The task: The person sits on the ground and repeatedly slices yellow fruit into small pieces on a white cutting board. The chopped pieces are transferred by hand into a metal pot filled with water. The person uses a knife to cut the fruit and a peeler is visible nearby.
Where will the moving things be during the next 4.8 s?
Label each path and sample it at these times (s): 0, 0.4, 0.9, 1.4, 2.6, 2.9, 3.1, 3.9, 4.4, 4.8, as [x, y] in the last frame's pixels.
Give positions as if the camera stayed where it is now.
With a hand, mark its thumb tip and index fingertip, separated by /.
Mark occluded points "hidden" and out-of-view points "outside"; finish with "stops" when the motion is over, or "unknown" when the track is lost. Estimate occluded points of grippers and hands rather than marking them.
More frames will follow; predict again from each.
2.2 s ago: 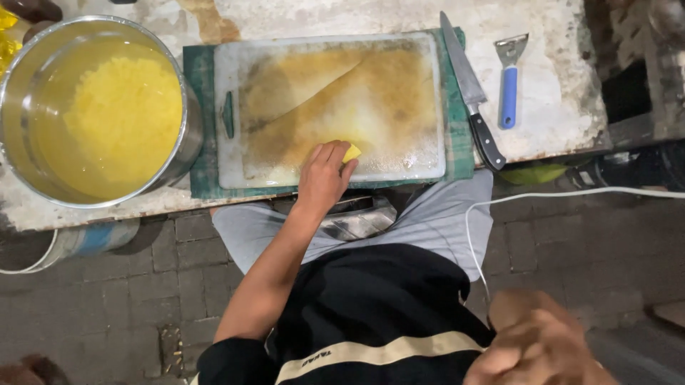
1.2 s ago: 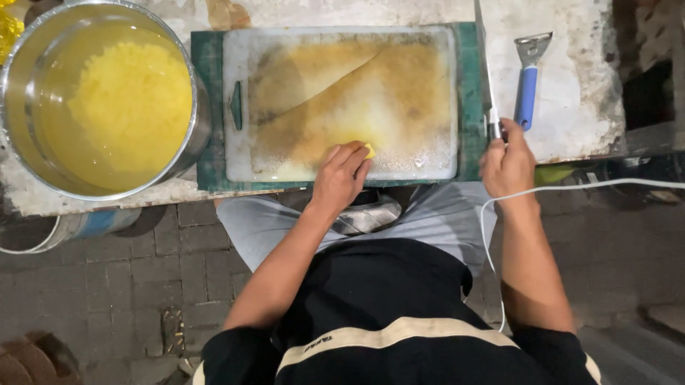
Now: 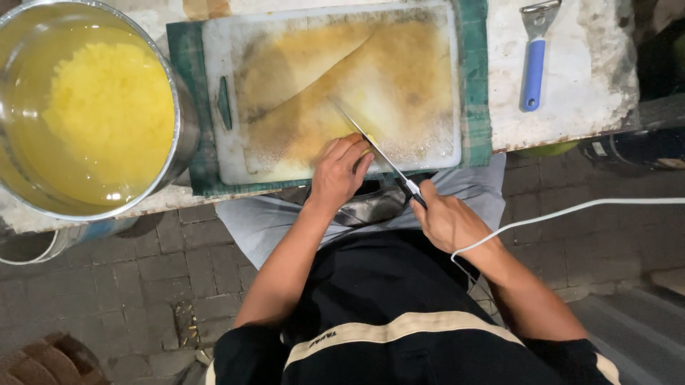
black-handled chef's knife: [392, 168] [393, 163] [384, 167] [388, 162] [400, 177] [377, 178] [365, 175] [277, 193] [437, 153] [429, 162]
yellow fruit piece: [364, 147] [366, 148] [366, 146] [363, 149] [364, 146] [362, 144] [350, 141] hidden hidden hidden
left hand: [372, 152]/[371, 147] [370, 158]/[366, 149] [367, 154]/[366, 150] [364, 159]/[361, 153] [361, 159]/[368, 135] [363, 156]/[367, 135] [356, 154]/[353, 131] [54, 117]/[55, 106] [157, 96]/[160, 64] [158, 114]/[145, 89]
right hand: [416, 204]/[426, 205] [420, 205]/[425, 202] [412, 206]/[420, 208] [414, 202]/[420, 200] [421, 210]/[416, 216] [394, 208]/[387, 216] [386, 209]/[381, 217] [339, 211]/[357, 217] [459, 185]/[458, 190] [449, 192]/[446, 195]

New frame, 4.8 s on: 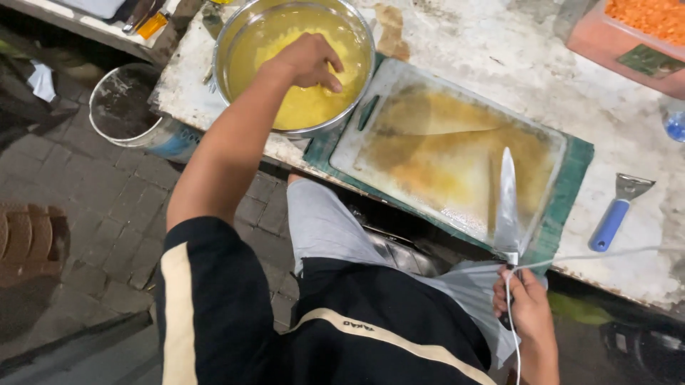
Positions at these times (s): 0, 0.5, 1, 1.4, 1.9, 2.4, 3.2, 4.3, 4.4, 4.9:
black-handled chef's knife: [508, 235] [498, 226] [511, 222] [511, 218] [477, 227] [477, 229] [483, 222] [484, 228] [479, 227] [468, 224]
yellow fruit piece: hidden hidden [345, 15] [465, 191] [466, 200] [469, 198] [468, 198] [468, 199] [470, 198] [473, 196]
left hand: [338, 90]/[340, 72] [315, 85]/[310, 82] [346, 24]/[350, 17] [456, 184]/[466, 185] [457, 204]/[463, 202] [464, 208]/[464, 205] [463, 206]/[463, 204] [462, 204]/[462, 203] stops
right hand: [506, 272]/[501, 274] [495, 265]/[492, 268] [500, 260]/[498, 264] [493, 259]/[495, 262] [476, 276]/[480, 275] [480, 277]/[483, 277] [485, 264]/[488, 268] [489, 277]/[490, 278] [489, 280]/[488, 279] [475, 266]/[476, 273]

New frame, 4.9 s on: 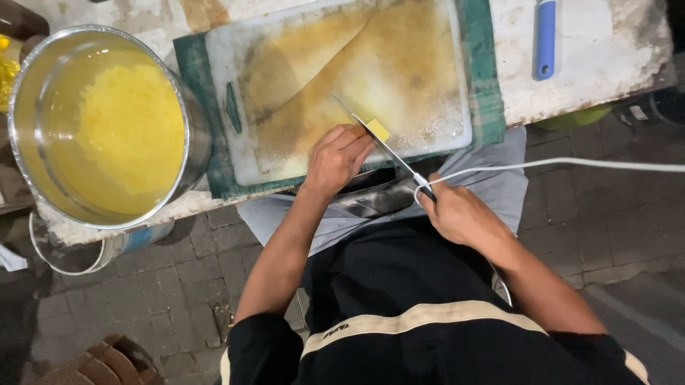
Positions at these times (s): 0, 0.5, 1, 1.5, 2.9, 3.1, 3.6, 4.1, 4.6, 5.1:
black-handled chef's knife: [394, 155] [438, 132] [431, 150] [418, 158] [407, 149] [401, 157] [405, 157] [396, 163] [429, 158] [390, 161]
left hand: [373, 141]/[372, 142] [394, 137]/[380, 124] [377, 148]/[387, 146] [378, 142]/[372, 136] [374, 145]/[367, 138] [372, 145]/[368, 140] [371, 148]/[367, 141] [368, 146]/[367, 142] [364, 151]/[368, 124] [371, 145]/[366, 116]
right hand: [423, 195]/[432, 195] [456, 182]/[466, 205] [454, 197]/[463, 203] [442, 202]/[451, 205] [434, 195]/[446, 195] [430, 202]/[441, 200] [429, 197]/[438, 197] [426, 202]/[438, 206] [448, 190]/[450, 202] [411, 198]/[406, 199]

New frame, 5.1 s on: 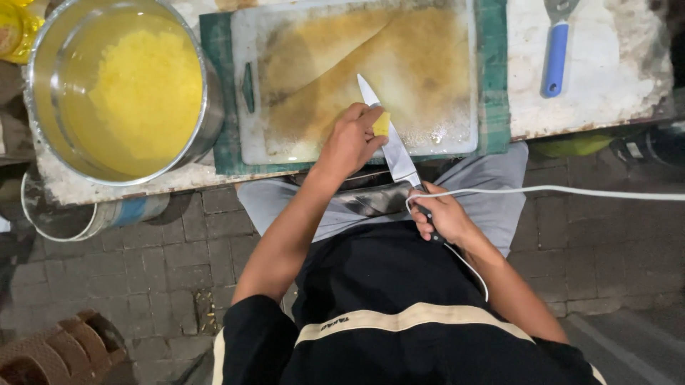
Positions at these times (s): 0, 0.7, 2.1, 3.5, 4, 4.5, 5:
black-handled chef's knife: [398, 158] [270, 118] [441, 150] [430, 147] [426, 149] [422, 151] [426, 146]
yellow fruit piece: [380, 124] [211, 91] hidden hidden hidden hidden hidden
left hand: [382, 140]/[382, 110] [232, 101]/[188, 75] [195, 93]/[163, 50] [192, 97]/[199, 80] [115, 137]/[128, 140] [156, 140]/[171, 118] [117, 107]/[126, 85]
right hand: [414, 197]/[409, 197] [324, 172]/[333, 164] [478, 198]/[457, 194] [453, 184]/[445, 188] [449, 183]/[442, 188] [445, 187]/[439, 190] [447, 183]/[442, 185]

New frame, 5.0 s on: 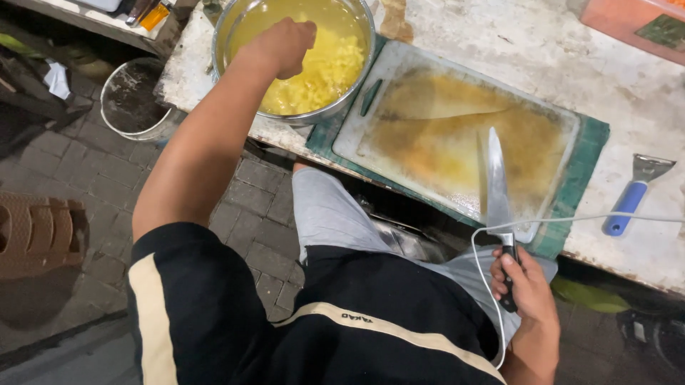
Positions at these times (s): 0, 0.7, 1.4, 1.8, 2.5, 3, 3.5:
black-handled chef's knife: [500, 216] [510, 208] [512, 188] [481, 215] [475, 202] [479, 202] [478, 207]
left hand: [286, 55]/[300, 44] [282, 77]/[286, 67] [447, 143]/[456, 138] [459, 192]/[460, 183] [466, 180]/[466, 179] stops
right hand: [504, 255]/[496, 256] [504, 248]/[503, 248] [490, 244]/[506, 228] [464, 266]/[486, 253] [478, 257]/[481, 225] [488, 253]/[487, 217] [486, 260]/[486, 226]

